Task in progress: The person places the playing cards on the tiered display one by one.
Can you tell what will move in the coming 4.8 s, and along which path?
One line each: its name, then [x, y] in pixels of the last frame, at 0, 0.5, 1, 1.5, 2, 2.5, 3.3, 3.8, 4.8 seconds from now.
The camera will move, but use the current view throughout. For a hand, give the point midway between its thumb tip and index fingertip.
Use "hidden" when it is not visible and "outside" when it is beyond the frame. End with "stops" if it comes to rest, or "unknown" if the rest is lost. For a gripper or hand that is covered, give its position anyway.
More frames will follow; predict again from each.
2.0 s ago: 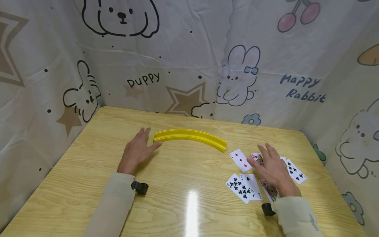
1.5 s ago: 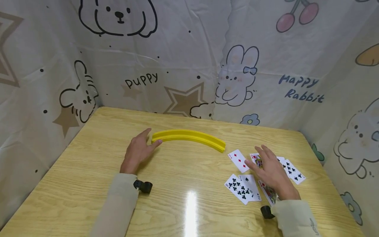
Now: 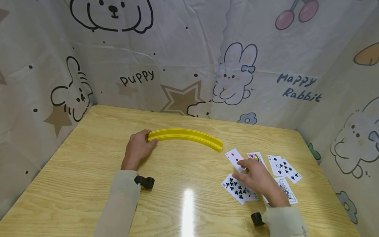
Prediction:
ten of clubs playing card: [236, 189] [236, 189] [236, 189] [235, 189] [235, 189] [236, 189] [236, 171] [232, 161] [221, 149]
right hand: [233, 168] [229, 174] [227, 178] [226, 178] [226, 178] [229, 175] [234, 161] [234, 152] [226, 142]

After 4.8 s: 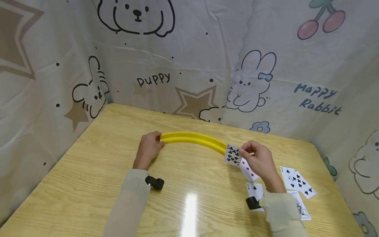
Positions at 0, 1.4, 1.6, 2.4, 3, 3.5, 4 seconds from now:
ten of clubs playing card: [233, 155] [221, 142] [218, 141] [207, 135] [198, 131] [190, 128] [183, 127]
right hand: [238, 149] [227, 137] [224, 136] [213, 131] [205, 127] [197, 124] [189, 123]

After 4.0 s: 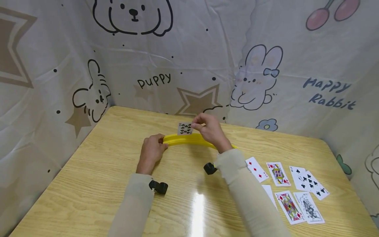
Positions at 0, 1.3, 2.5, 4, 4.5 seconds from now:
ten of clubs playing card: [185, 129] [175, 129] stops
right hand: [192, 124] [181, 124] [184, 124] [217, 134] [229, 139]

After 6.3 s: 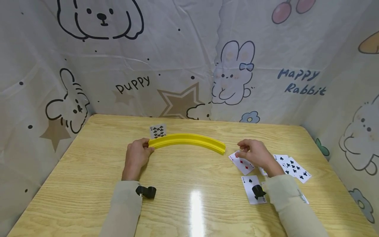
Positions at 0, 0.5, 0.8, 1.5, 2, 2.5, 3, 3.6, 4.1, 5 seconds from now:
three of diamonds playing card: [242, 163] [242, 163] [242, 163] [241, 163] [241, 163] [242, 163] [242, 162] [243, 156] [240, 154] [231, 148]
right hand: [235, 148] [236, 149] [236, 151] [235, 153] [236, 154] [237, 154] [239, 151] [241, 146] [240, 144] [234, 140]

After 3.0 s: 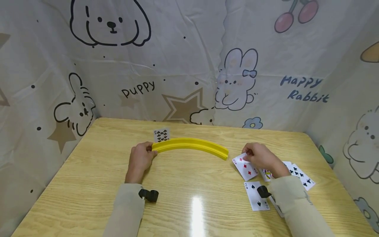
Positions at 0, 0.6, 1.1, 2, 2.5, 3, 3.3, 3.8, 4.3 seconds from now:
three of diamonds playing card: [245, 167] [246, 161] [243, 158] [234, 153] [228, 150] [222, 149] [218, 147] [211, 145] [206, 144]
right hand: [242, 156] [244, 151] [243, 148] [237, 145] [231, 143] [226, 141] [222, 140] [215, 139] [210, 137]

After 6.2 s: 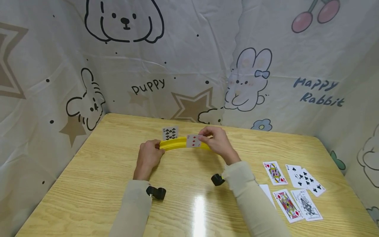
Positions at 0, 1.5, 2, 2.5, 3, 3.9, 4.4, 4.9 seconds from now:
three of diamonds playing card: [194, 141] [173, 140] stops
right hand: [198, 136] [178, 134] [177, 135] [175, 137] [177, 135] [195, 140] [207, 146] [219, 152]

